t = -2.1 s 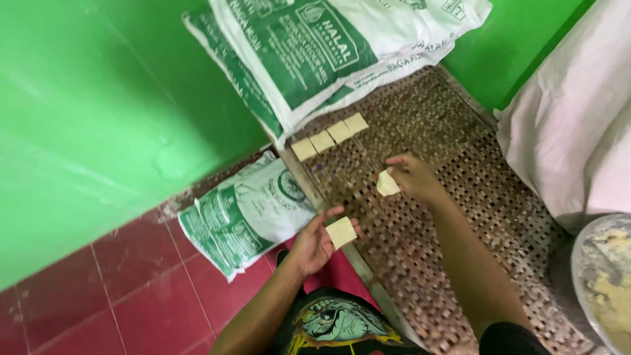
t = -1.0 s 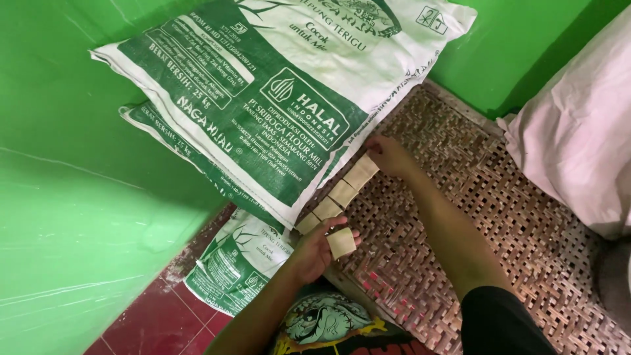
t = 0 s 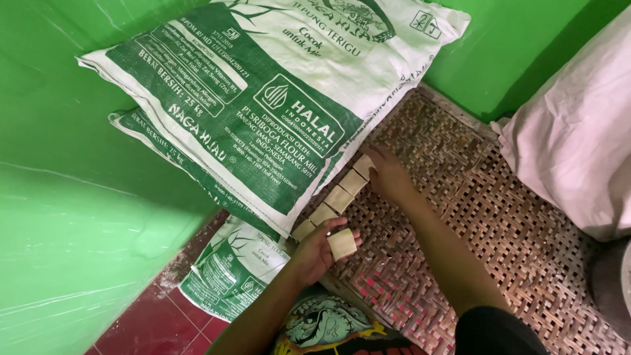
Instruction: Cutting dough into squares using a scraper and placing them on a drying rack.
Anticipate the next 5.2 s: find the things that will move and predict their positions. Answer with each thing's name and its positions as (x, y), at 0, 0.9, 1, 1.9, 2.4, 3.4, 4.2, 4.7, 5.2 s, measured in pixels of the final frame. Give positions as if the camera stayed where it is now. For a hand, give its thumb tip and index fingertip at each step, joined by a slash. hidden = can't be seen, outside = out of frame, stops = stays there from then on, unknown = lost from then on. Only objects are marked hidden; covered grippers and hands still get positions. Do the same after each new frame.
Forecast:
flat dough square: (342, 244) (353, 232) (357, 228) (378, 154) (381, 151) (401, 155) hidden hidden hidden
left hand: (329, 221)/(345, 219) (338, 208)/(350, 202) (338, 205)/(350, 198) (336, 228)/(346, 224) (339, 229)/(350, 224) (405, 295)/(419, 306) outside outside outside
right hand: (371, 168)/(363, 145) (360, 224)/(358, 216) (364, 219)/(361, 211) (379, 150)/(375, 140) (385, 152)/(380, 137) outside outside outside outside

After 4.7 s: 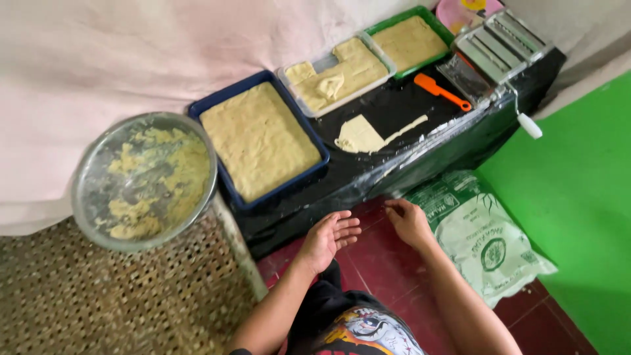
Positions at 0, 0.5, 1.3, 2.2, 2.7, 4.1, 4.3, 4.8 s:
flat dough square: (361, 128) (361, 128) (361, 128) (367, 123) (365, 118) (345, 140) (346, 141) (349, 144)
flat dough square: (372, 141) (372, 141) (372, 141) (372, 141) (372, 141) (372, 141) (364, 137) (372, 125)
left hand: (333, 215)/(348, 214) (340, 169)/(351, 169) (337, 150)/(347, 149) (339, 144)/(351, 144) (335, 144)/(341, 143) (314, 149)/(333, 143) (314, 150)/(332, 144) (316, 158)/(332, 150)
right hand: (388, 209)/(388, 202) (379, 131)/(377, 126) (364, 134)/(361, 126) (367, 127)/(371, 122) (365, 126)/(364, 120) (367, 144)/(368, 137) stops

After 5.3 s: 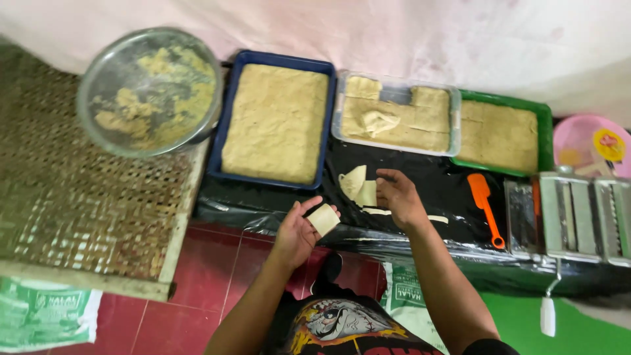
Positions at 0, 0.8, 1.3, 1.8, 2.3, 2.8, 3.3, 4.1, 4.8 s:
flat dough square: (323, 220) outside (67, 353) (5, 301) outside outside outside outside outside
flat dough square: (368, 193) outside (44, 323) outside outside outside outside outside outside
left hand: (296, 202)/(320, 198) outside/(125, 350) outside/(58, 333) outside outside outside outside outside outside
right hand: (379, 180)/(377, 173) (166, 311)/(164, 295) (92, 276)/(88, 265) (35, 213)/(26, 206) outside outside outside outside outside

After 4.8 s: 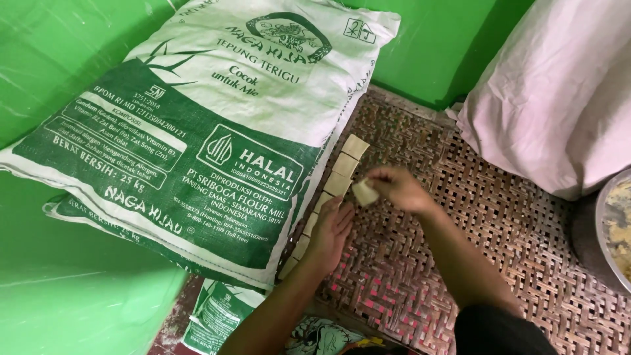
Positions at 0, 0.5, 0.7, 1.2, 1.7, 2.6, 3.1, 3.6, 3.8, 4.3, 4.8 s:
flat dough square: (365, 191) (365, 146) (365, 141) (368, 138) (379, 117) (379, 117) hidden hidden hidden hidden hidden
triangular dough scrap: outside outside outside outside outside outside outside outside outside (577, 285) (558, 295)
left hand: (334, 208)/(340, 198) (356, 239)/(364, 236) (353, 242)/(361, 237) (355, 243)/(362, 239) (336, 252)/(348, 247) outside outside outside outside outside outside
right hand: (370, 184)/(365, 181) (360, 141)/(359, 137) (362, 134)/(364, 129) (368, 131)/(362, 118) (428, 241)/(428, 228) outside outside outside outside outside outside

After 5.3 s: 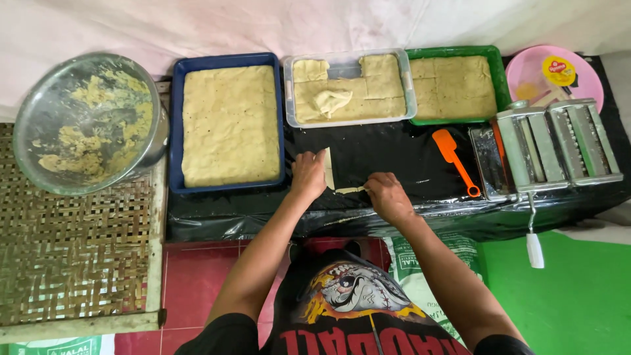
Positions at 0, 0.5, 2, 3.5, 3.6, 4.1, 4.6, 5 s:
thin dough strip: (353, 189) (349, 194) (332, 177) hidden hidden hidden hidden hidden
triangular dough scrap: (326, 169) (330, 171) (332, 166) (335, 185) (335, 184) (335, 173) (338, 176) (341, 178)
left hand: (319, 174)/(323, 151) (326, 176)/(328, 152) (322, 179)/(330, 155) (325, 191)/(335, 175) (325, 190)/(336, 174) (330, 175)/(332, 159) (330, 187)/(336, 177) (332, 185)/(337, 172)
right hand: (371, 190)/(367, 185) (355, 198)/(350, 190) (335, 180)/(332, 171) (346, 191)/(339, 183) (344, 191)/(340, 185) (347, 180)/(341, 167) (344, 182)/(341, 178) (357, 131)/(356, 124)

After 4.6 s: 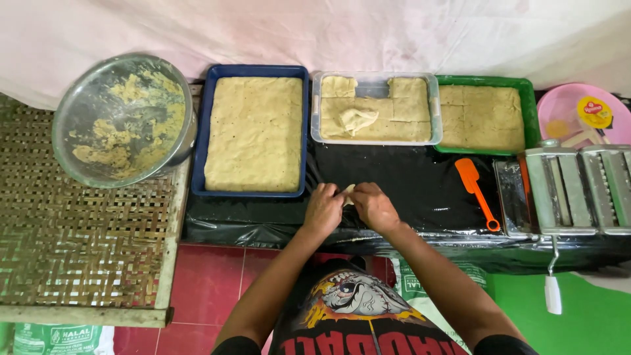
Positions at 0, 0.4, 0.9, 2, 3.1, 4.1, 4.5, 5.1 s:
folded dough lump: (357, 120) (357, 120) (359, 122) (356, 191) (359, 176) (359, 191) stops
left hand: (340, 204)/(346, 194) (342, 203)/(347, 189) (340, 205)/(341, 193) (343, 200)/(344, 186) (355, 181)/(344, 161) (356, 181)/(355, 172) (358, 182)/(354, 162) (353, 192)/(349, 184)
right hand: (354, 200)/(351, 196) (369, 149)/(368, 142) (368, 135)/(363, 110) (355, 203)/(350, 186) (358, 186)/(358, 175) (360, 186)/(362, 179) (363, 184)/(362, 178) (370, 181)/(365, 174)

